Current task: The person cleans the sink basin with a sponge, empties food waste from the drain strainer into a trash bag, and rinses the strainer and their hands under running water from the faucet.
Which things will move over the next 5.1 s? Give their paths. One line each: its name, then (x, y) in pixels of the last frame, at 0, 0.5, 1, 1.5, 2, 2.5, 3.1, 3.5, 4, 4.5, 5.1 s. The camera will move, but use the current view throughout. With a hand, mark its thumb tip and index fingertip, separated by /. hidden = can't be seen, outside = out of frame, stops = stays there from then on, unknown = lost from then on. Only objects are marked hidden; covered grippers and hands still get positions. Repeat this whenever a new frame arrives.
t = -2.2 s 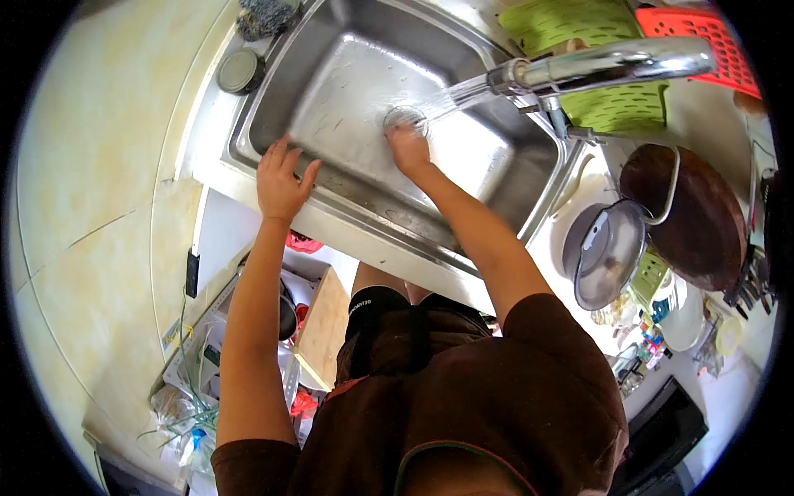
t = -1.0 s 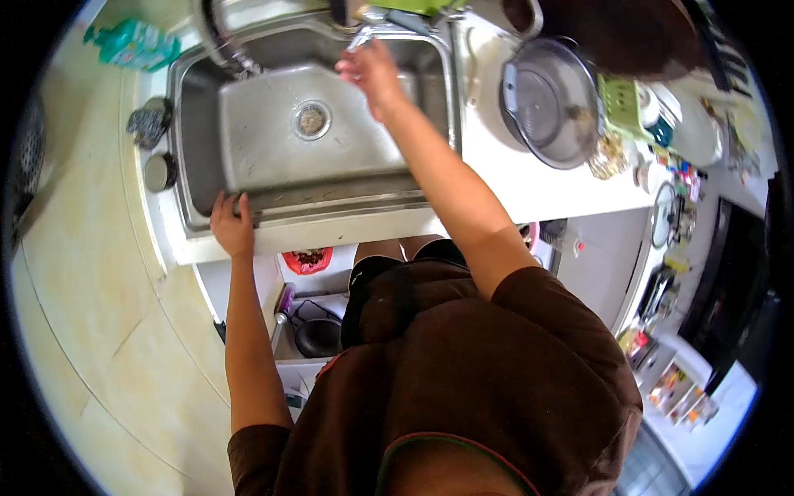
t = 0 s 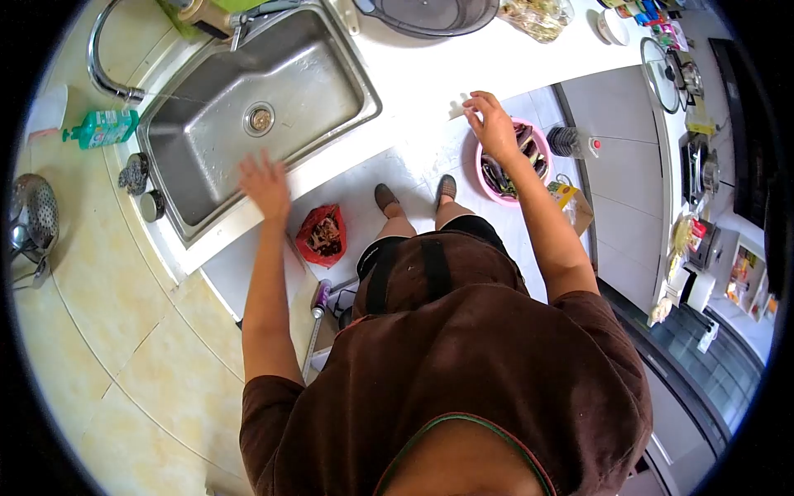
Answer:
clear plastic bag of ginger pieces: (536, 16) (536, 16) (536, 16) (536, 16) (533, 12) (535, 15) (544, 16) (541, 13) (547, 17) (558, 2) (574, 28)
left hand: (282, 163)/(265, 147) (532, 82)/(531, 60) (350, 92)/(332, 81) (338, 96)/(321, 90) (510, 58)/(512, 49) outside outside (568, 17)/(558, 9) outside outside outside
right hand: (470, 113)/(470, 106) (532, 136)/(531, 129) (557, 166)/(555, 160) (565, 147)/(562, 141) (584, 21)/(578, 3) (588, 0)/(589, 1) (597, 2)/(595, 6) (598, 2)/(596, 3) (603, 4)/(602, 6) outside (601, 3)/(598, 4)

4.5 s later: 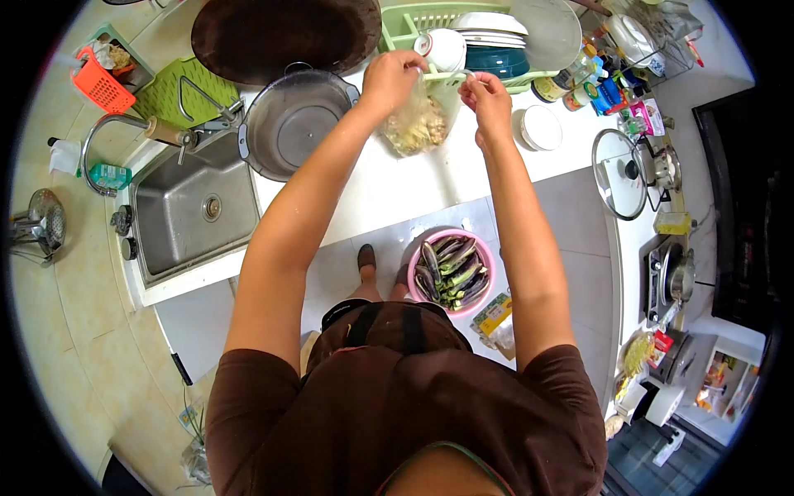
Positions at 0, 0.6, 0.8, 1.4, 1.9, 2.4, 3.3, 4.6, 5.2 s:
gray translucent plastic basin: (296, 125) (296, 125) (296, 125) (296, 125) (296, 125) (296, 125) (424, 149) (361, 155) (387, 156)
white plastic rice spoon: hidden hidden hidden hidden hidden hidden (248, 128) (247, 128) (223, 180)
clear plastic bag of ginger pieces: (419, 122) (432, 153) (448, 164) (494, 145) (456, 128) stops
left hand: (416, 71)/(422, 68) (452, 106)/(453, 96) (448, 131)/(457, 119) (435, 147)/(435, 125) (371, 169)/(360, 147) (332, 207)/(324, 183) (295, 170)/(281, 154) (246, 154)/(237, 136) (229, 180)/(233, 177)
right hand: (470, 78)/(469, 79) (448, 116)/(446, 118) (467, 137)/(470, 140) (520, 120)/(518, 127) (479, 111)/(481, 112) (352, 135)/(366, 137) (476, 191)/(476, 192) (418, 192)/(416, 190) (441, 201)/(441, 195)

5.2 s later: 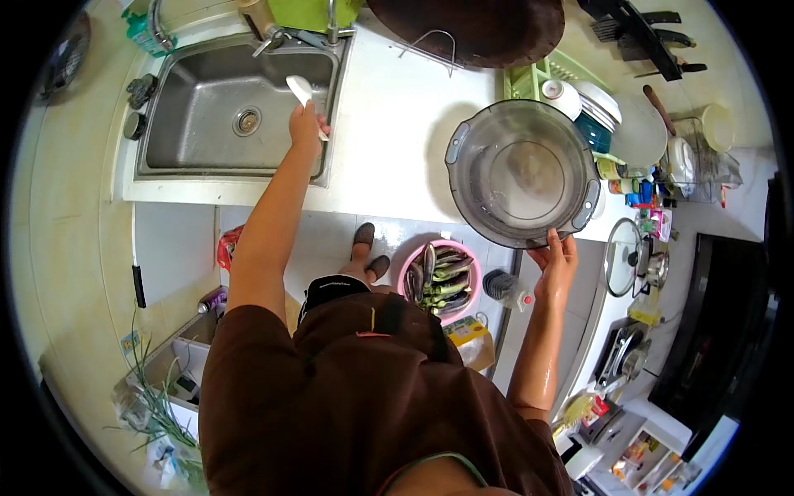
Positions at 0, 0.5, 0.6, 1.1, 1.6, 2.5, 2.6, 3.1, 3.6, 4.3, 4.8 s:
gray translucent plastic basin: (522, 174) (403, 115) (343, 101) (246, 84) (275, 121) stops
white plastic rice spoon: (305, 99) (276, 101) (274, 101) (238, 101) (204, 104) (282, 126) stops
left hand: (312, 102)/(315, 101) (279, 117)/(272, 108) (276, 113)/(270, 105) (252, 99)/(259, 93) (198, 121)/(197, 113) (243, 116)/(247, 118) (244, 103)/(249, 109) (259, 77)/(254, 55) (279, 71)/(273, 53) (193, 43)/(207, 40) (169, 53)/(186, 41)
right hand: (553, 232)/(550, 226) (427, 176)/(438, 171) (355, 154)/(368, 156) (251, 133)/(248, 133) (279, 133)/(284, 140) (358, 189)/(359, 186) (370, 196)/(369, 192) (332, 165)/(337, 159) (314, 155)/(318, 151) (168, 66)/(179, 53) (180, 57)/(188, 45)

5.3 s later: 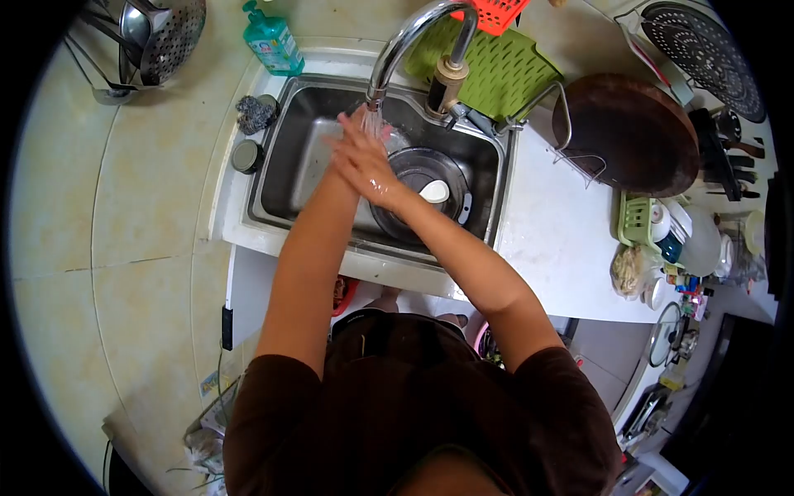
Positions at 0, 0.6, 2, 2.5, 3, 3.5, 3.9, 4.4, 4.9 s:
left hand: (355, 108)/(373, 104) (345, 102)/(361, 101) (405, 132)/(400, 134) (387, 127)/(373, 118) (390, 132)/(380, 129) (371, 166)/(361, 152) (401, 130)/(390, 137) (405, 137)/(404, 143) (412, 159)/(401, 152)
right hand: (339, 159)/(338, 127) (361, 129)/(359, 113) (441, 125)/(456, 116) (442, 124)/(451, 115) (440, 126)/(449, 118) (441, 127)/(451, 118) (440, 127)/(447, 119) (453, 163)/(454, 152) (505, 274)/(504, 260)

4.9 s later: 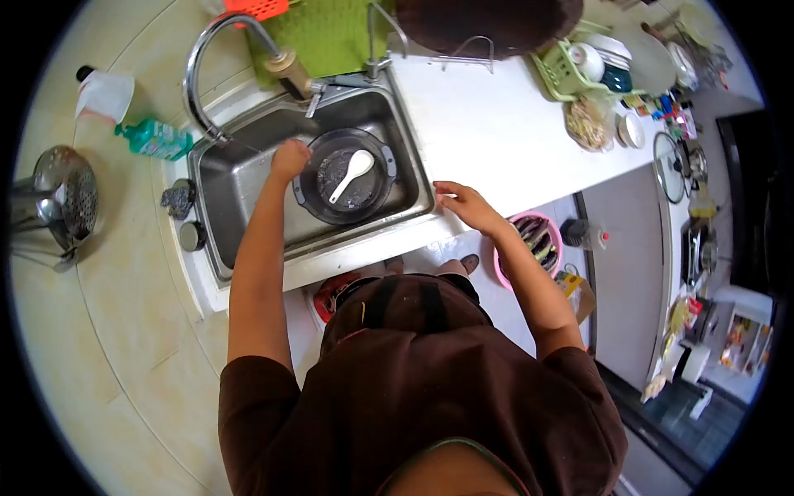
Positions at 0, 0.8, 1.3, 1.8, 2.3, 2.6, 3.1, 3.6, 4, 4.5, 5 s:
left hand: (310, 152)/(300, 152) (382, 189)/(368, 167) (590, 191)/(589, 171) (325, 198)/(302, 197) (416, 236)/(409, 210) (294, 238)/(286, 218) (259, 202)/(252, 196) (238, 144)/(253, 137) (243, 135)/(259, 129) (268, 130)/(273, 131) (267, 122)/(276, 125)
right hand: (438, 199)/(436, 186) (546, 282)/(546, 275) (546, 295)/(545, 288) (528, 291)/(528, 285) (479, 259)/(476, 251) (454, 267)/(453, 258) (374, 212)/(364, 185) (341, 132)/(320, 114) (414, 172)/(405, 152) (735, 310)/(736, 310) unknown

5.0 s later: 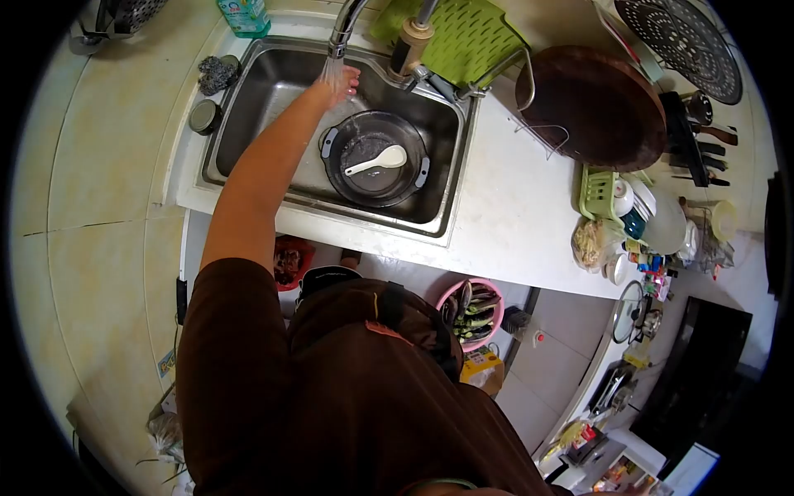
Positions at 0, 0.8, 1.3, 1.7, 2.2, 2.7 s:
left hand: (356, 67)/(359, 76) (333, 104)/(327, 97) (414, 89)/(407, 98) (416, 86)/(409, 90) (294, 119)/(288, 110) (427, 202)/(429, 192)
right hand: (653, 471)/(650, 474) (508, 334)/(508, 308) (485, 325)/(489, 302) (466, 337)/(472, 318) (449, 351)/(453, 343) (459, 373)/(461, 366)

